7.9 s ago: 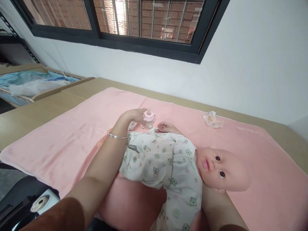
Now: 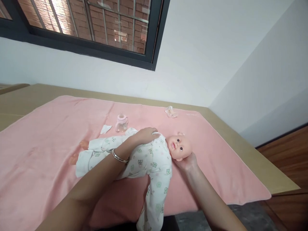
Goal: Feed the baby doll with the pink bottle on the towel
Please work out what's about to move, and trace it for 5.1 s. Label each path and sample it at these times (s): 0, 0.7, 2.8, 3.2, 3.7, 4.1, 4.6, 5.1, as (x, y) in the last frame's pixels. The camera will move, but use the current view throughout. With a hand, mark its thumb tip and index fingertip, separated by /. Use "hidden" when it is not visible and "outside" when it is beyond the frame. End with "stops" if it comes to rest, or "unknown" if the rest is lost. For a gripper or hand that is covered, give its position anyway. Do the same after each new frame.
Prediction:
pink baby bottle with handles: (122, 123) (122, 123) (124, 124) (166, 123) (171, 129) (170, 129) (170, 127) (171, 126)
left hand: (160, 136)/(158, 132) (161, 146)/(159, 140) (159, 155)/(159, 147) (157, 157)/(157, 147) stops
right hand: (183, 139)/(177, 135) (198, 145)/(194, 141) (128, 121)/(127, 117) (168, 120)/(169, 117) (173, 127)/(174, 123) (172, 125)/(172, 117) (174, 126)/(174, 115) (176, 126)/(175, 114)

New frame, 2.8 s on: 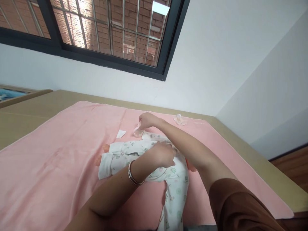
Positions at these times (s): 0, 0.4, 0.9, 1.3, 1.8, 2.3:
pink baby bottle with handles: (139, 130) (178, 131) (183, 138) (182, 137) (183, 135) (184, 134)
right hand: (144, 128)/(142, 123) (180, 128)/(181, 126) (185, 136)/(186, 132) (184, 134)/(184, 125) (187, 135)/(186, 124) (189, 134)/(187, 122)

